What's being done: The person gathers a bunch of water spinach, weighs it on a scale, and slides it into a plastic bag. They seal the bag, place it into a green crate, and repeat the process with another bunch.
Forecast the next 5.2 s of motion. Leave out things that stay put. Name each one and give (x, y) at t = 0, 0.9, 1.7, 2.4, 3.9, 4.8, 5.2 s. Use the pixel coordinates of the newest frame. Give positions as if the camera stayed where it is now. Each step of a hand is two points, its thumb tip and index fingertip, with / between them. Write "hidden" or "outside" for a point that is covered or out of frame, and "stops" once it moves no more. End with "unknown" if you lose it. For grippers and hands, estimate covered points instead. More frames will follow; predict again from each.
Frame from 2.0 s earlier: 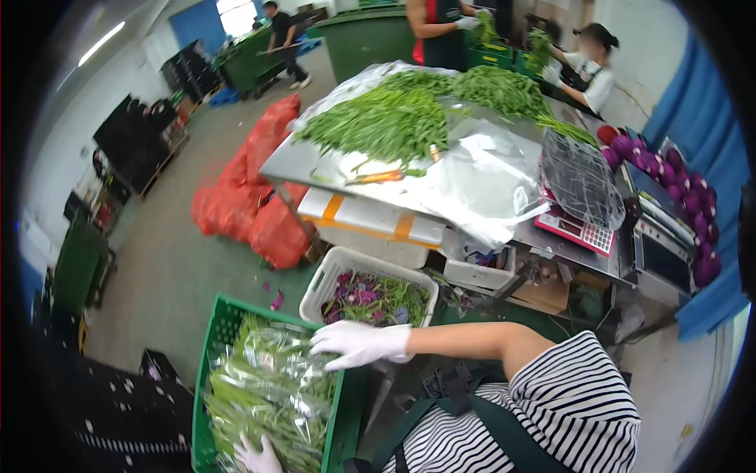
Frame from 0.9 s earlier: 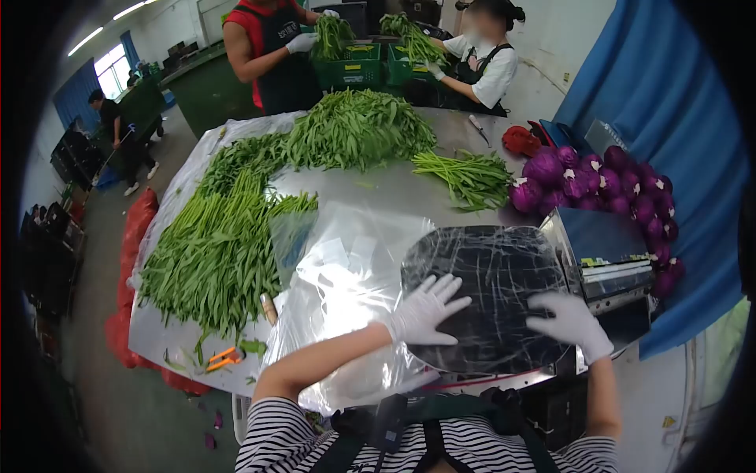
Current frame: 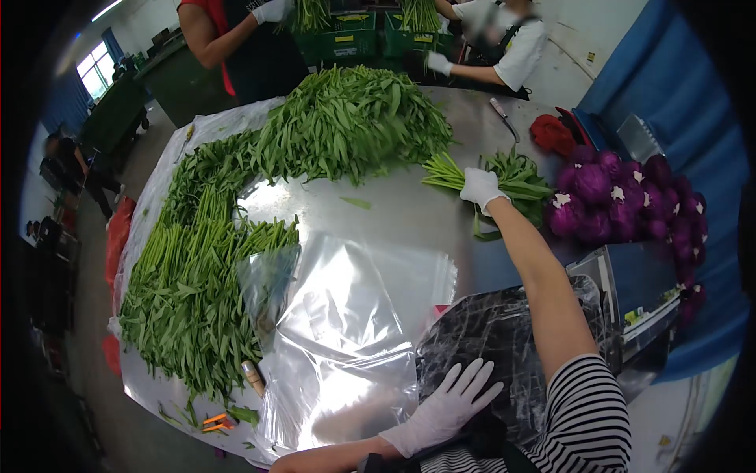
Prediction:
bunch of water spinach with trimmed stems: (490, 183) (560, 168) outside outside outside outside outside
left hand: (470, 411)/(500, 381) (484, 430)/(500, 385) outside outside outside outside outside
right hand: (467, 193)/(468, 180) (642, 125)/(614, 106) outside/(362, 465) outside outside outside outside

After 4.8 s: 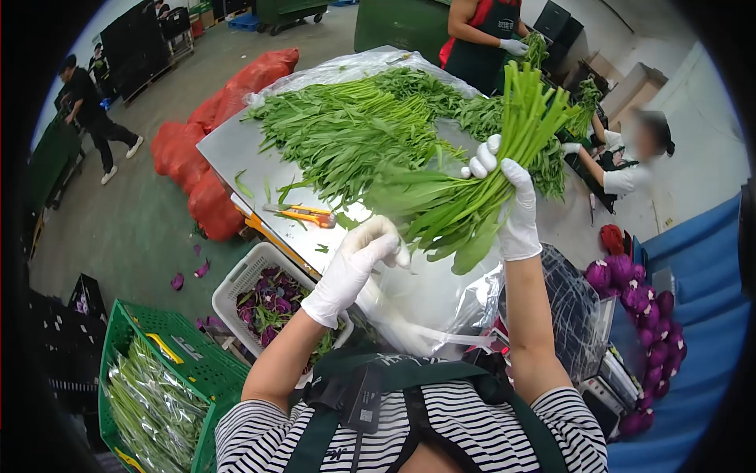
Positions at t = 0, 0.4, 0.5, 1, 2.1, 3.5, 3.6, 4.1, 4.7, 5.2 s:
bunch of water spinach with trimmed stems: (478, 183) (488, 181) (484, 170) (371, 216) (353, 238) (347, 241) (344, 239) (345, 251) (356, 261) (339, 266)
left hand: (395, 235)/(395, 246) (344, 267)/(332, 258) (338, 254)/(324, 239) (378, 205)/(362, 173) (335, 219)/(345, 203) (315, 221)/(329, 198) (309, 218)/(322, 196) (329, 213)/(324, 196) (216, 194)/(230, 187) (323, 212)/(312, 196)
right hand: (511, 163)/(494, 144) (520, 152)/(511, 138) (487, 160)/(481, 145) (383, 227)/(366, 203) (378, 221)/(360, 209) (341, 259)/(338, 229) (341, 257)/(339, 227) (348, 258)/(346, 237) (358, 267)/(356, 249) (345, 274)/(339, 248)

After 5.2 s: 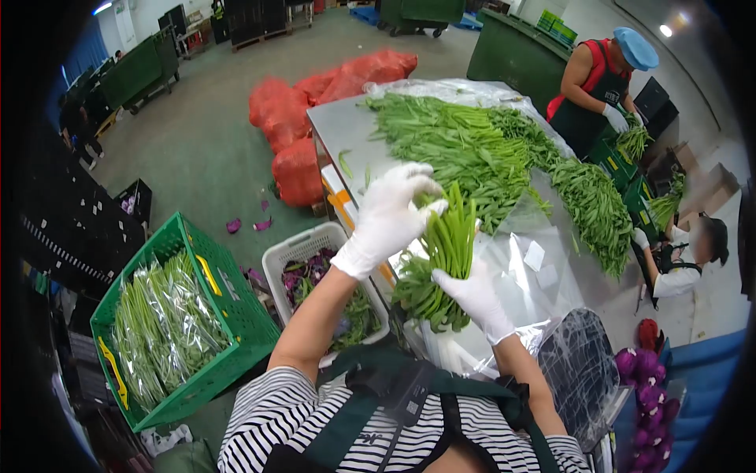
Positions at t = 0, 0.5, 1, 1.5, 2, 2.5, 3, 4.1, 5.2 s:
bunch of water spinach with trimmed stems: (445, 260) (442, 262) (463, 271) (500, 260) (581, 287) (630, 389) (589, 383) stops
wooden-handled knife: hidden (474, 230) (474, 230) (474, 230) (474, 230) (474, 230) (474, 230) (464, 200) (411, 166)
left hand: (441, 211)/(436, 194) (439, 212)/(430, 206) (370, 165)/(365, 147) (467, 250)/(465, 232) (513, 293)/(516, 298) (519, 332)/(522, 321) (484, 295)/(485, 277) (454, 225)/(455, 218) (438, 154)/(436, 136)
right hand: (434, 273)/(435, 248) (432, 274)/(433, 249) (473, 260)/(463, 246) (547, 223)/(541, 215) (645, 289)/(641, 282) (617, 378)/(626, 364) (588, 339)/(604, 314) (524, 250)/(522, 248) (538, 232)/(537, 211)

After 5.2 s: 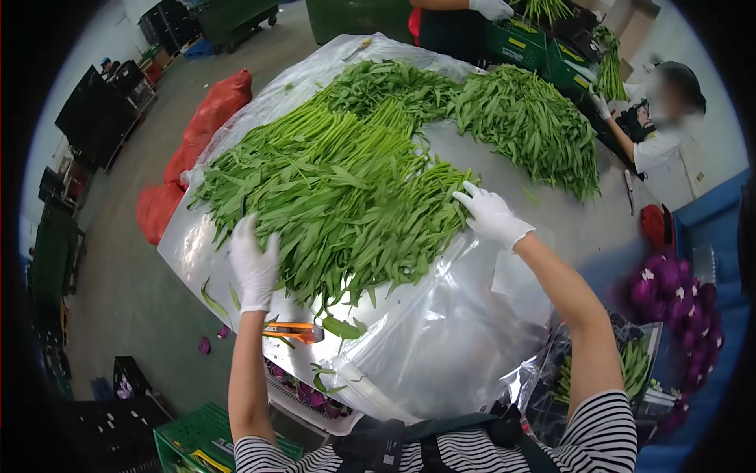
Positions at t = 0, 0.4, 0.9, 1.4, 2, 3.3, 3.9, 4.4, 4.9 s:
leafy bunch of water spinach: (408, 219) (417, 222) (411, 211) (359, 172) (256, 283) (243, 465) (245, 443) (231, 461) (244, 448)
wooden-handled knife: (264, 264) (246, 259) stops
left hand: (277, 236)/(259, 216) (454, 215)/(415, 177) (425, 216)/(419, 176) (362, 157)/(362, 145) (247, 323)/(246, 277) outside outside/(216, 465) outside/(229, 467) outside
right hand: (473, 222)/(457, 194) (471, 226)/(474, 216) (454, 217)/(448, 199) (443, 202)/(440, 187) (248, 320)/(254, 265) outside/(228, 471) outside/(215, 462) outside outside/(208, 472)

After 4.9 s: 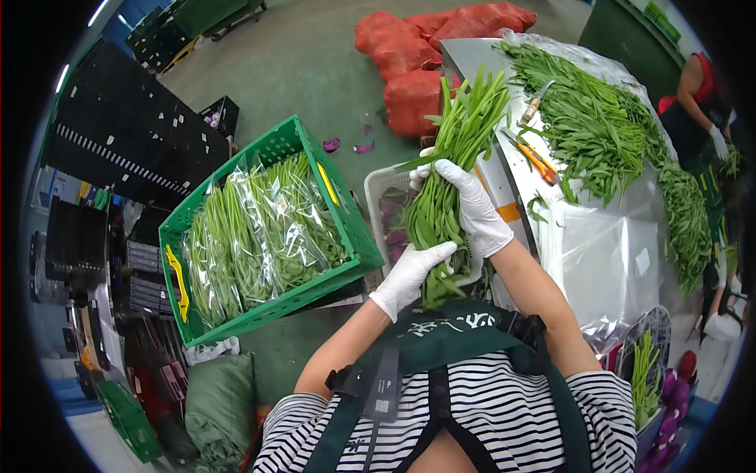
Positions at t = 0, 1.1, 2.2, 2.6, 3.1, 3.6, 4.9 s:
leafy bunch of water spinach: (449, 183) (439, 225) (415, 264) (398, 271) (398, 275) (389, 285) (397, 290)
left hand: (452, 244)/(452, 239) (427, 234)/(424, 240) (398, 285)/(391, 275) (373, 295)/(364, 280) (369, 312)/(361, 291) (364, 316)/(354, 296) (372, 327)/(363, 299)
right hand: (441, 161)/(425, 154) (460, 296)/(457, 300) (441, 259)/(456, 254) (472, 228)/(479, 228) (432, 243)/(433, 234) (453, 229)/(462, 218) (432, 254)/(426, 258)

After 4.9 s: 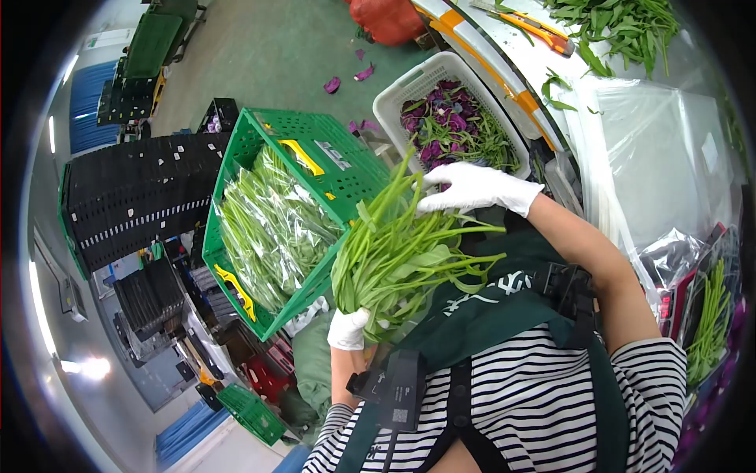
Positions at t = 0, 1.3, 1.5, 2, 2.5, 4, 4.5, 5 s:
leafy bunch of water spinach: (393, 255) (394, 254) (398, 253) (390, 256) (371, 246) (367, 256) (366, 260) (357, 250)
left hand: (365, 312)/(367, 269) (371, 315)/(371, 272) (375, 314)/(373, 271) (367, 313)/(368, 272) (347, 295)/(355, 264) (351, 308)/(351, 273) (352, 310)/(352, 279) (299, 308)/(332, 327)
right hand: (420, 202)/(427, 198) (423, 194)/(430, 188) (445, 153)/(456, 149) (445, 202)/(443, 190) (457, 156)/(465, 157) (452, 166)/(455, 158) (434, 152)/(440, 164) (421, 199)/(418, 195)

